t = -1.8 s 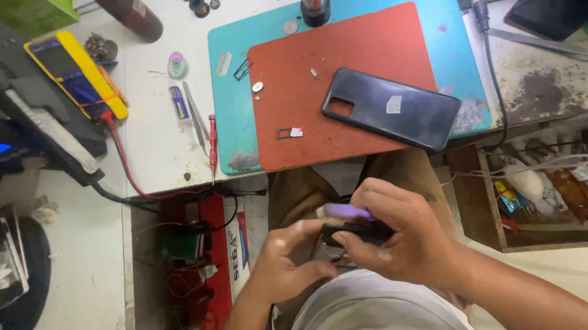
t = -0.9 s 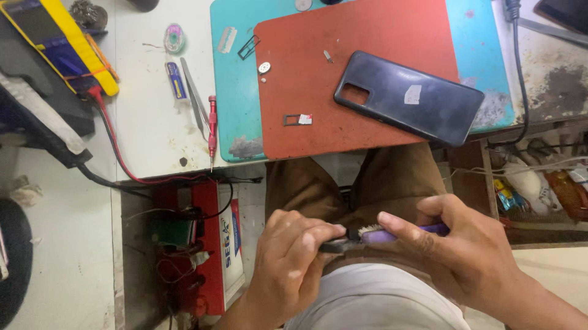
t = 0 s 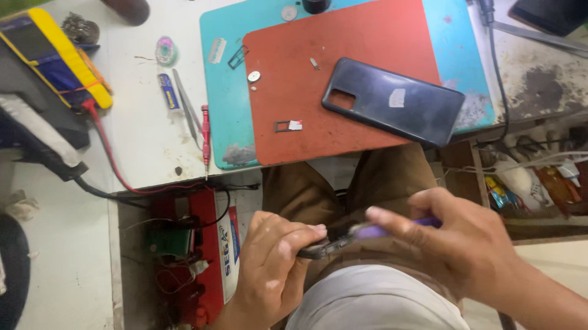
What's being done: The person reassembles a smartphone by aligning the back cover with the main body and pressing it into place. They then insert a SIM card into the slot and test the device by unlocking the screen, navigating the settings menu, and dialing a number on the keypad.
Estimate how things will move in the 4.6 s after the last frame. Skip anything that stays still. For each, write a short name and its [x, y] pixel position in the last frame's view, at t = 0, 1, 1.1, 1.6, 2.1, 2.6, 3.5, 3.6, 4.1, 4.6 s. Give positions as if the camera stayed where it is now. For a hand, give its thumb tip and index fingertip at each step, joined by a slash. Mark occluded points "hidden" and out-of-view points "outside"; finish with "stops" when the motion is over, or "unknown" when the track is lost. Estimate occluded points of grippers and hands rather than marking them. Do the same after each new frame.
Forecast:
black smartphone body: [323, 248] [293, 239] [294, 237] [248, 224] [259, 219] [230, 214] [333, 239] [331, 233] [309, 244] [288, 228]
purple toothbrush: [390, 228] [384, 218] [376, 224] [341, 233] [310, 218] [339, 235] [391, 225] [402, 202] [369, 234] [403, 196]
left hand: [311, 251]/[317, 232] [295, 246]/[288, 228] [294, 246]/[287, 228] [222, 235]/[223, 208] [236, 226]/[236, 195] [184, 214]/[194, 198] [334, 254]/[329, 231] [320, 244]/[313, 226] [310, 246]/[304, 233] [279, 240]/[272, 226]
right hand: [410, 245]/[377, 215] [392, 232]/[381, 205] [382, 236]/[372, 208] [376, 255]/[346, 217] [356, 243]/[313, 216] [388, 263]/[342, 226] [352, 247]/[355, 225] [406, 230]/[387, 186] [393, 245]/[362, 217] [448, 216]/[409, 182]

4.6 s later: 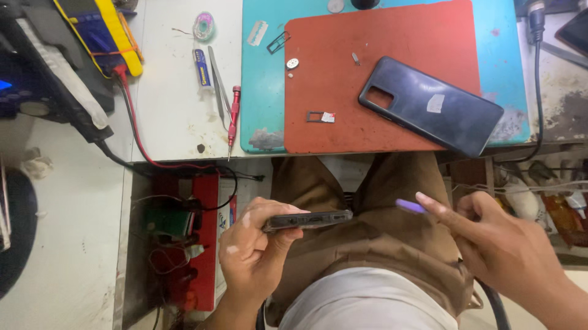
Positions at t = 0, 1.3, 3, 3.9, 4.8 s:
black smartphone body: [308, 220] [228, 187] [201, 262] [325, 227] [329, 250]
purple toothbrush: [415, 208] [384, 223] [218, 76] stops
left hand: [298, 231]/[292, 216] [203, 193]/[205, 169] [190, 267]/[170, 245] [294, 237]/[289, 220] [286, 246]/[337, 215]
right hand: [457, 233]/[423, 195] [419, 249]/[392, 209] [303, 189]/[298, 173] [378, 230]/[373, 227] [444, 157]/[481, 79]

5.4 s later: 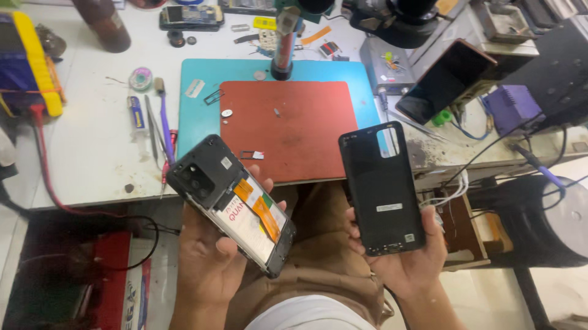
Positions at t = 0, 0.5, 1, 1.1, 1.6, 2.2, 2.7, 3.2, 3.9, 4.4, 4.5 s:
black smartphone body: [233, 205] [290, 210] [320, 218] [319, 217] [319, 216] [328, 212] [336, 237] [348, 170] [354, 145] [302, 147] [295, 149]
dark phone back cover: [381, 189] [383, 187] [336, 203] [336, 201] [337, 201] [340, 202] [332, 209] [328, 166] [327, 170] [279, 169] [275, 173]
left hand: [226, 247]/[220, 175] [291, 256]/[269, 166] [330, 258]/[296, 171] [329, 258]/[297, 170] [331, 262]/[300, 168] [331, 249]/[298, 167] [316, 226]/[311, 203] [330, 172]/[338, 152] [337, 138]/[344, 123] [290, 148]/[284, 131] [284, 151]/[276, 134]
right hand: [435, 203]/[368, 193] [443, 220]/[380, 192] [344, 266]/[349, 215] [340, 265]/[345, 216] [334, 263]/[342, 215] [343, 270]/[344, 216] [377, 261]/[364, 225] [371, 179]/[381, 160] [372, 151]/[380, 141] [333, 154]/[336, 135] [334, 151]/[338, 132]

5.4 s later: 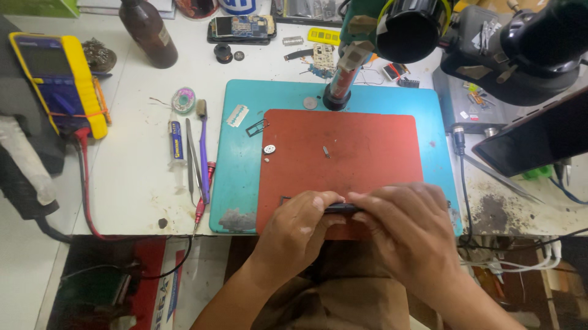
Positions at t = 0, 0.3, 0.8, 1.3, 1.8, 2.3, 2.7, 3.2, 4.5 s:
black smartphone body: [342, 210] [354, 209] [360, 210] [384, 227] [436, 263] [393, 246] [320, 227] [302, 222] [306, 258]
dark phone back cover: [342, 206] [354, 206] [360, 207] [384, 221] [437, 258] [394, 241] [321, 222] [303, 216] [306, 254]
left hand: [331, 212]/[335, 198] [331, 214]/[331, 198] [328, 211]/[327, 200] [337, 212]/[334, 201] [413, 261]/[416, 237] [392, 246]/[380, 223] [314, 233]/[312, 215] [289, 231]/[282, 205] [268, 278]/[259, 262]
right hand: [366, 216]/[366, 197] [376, 212]/[387, 200] [410, 214]/[415, 205] [447, 243]/[461, 238] [482, 283]/[491, 259] [430, 258]/[447, 255] [357, 229]/[365, 220] [351, 217]/[358, 206] [351, 242]/[368, 221]

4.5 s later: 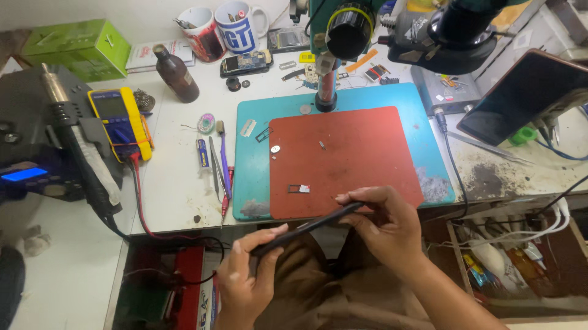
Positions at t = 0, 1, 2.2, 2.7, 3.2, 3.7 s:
black smartphone body: [308, 229] [397, 305] [390, 296] [395, 298] [399, 296] [408, 301]
SIM tray with white SIM card: [299, 189] [299, 189] [304, 195] [306, 199] [335, 227] [367, 258]
left hand: [280, 244]/[272, 232] [297, 209]/[306, 191] [296, 213]/[306, 192] [315, 201]/[312, 195] [310, 207]/[305, 206] [363, 263]/[367, 255]
right hand: [345, 217]/[355, 198] [425, 280]/[378, 267] [414, 277]/[367, 271] [419, 283]/[369, 277] [425, 275]/[376, 272] [432, 275]/[388, 271]

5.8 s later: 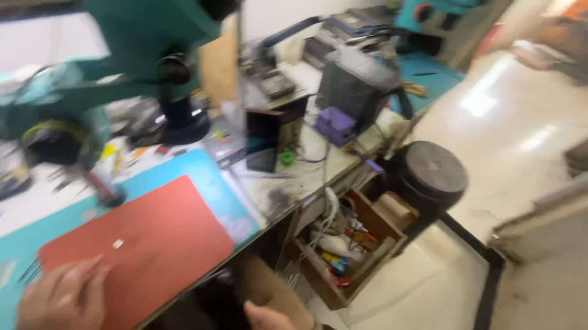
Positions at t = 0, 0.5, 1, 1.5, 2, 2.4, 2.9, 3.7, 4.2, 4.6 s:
black smartphone body: [216, 303] [200, 284] [176, 257] outside outside outside outside outside outside outside

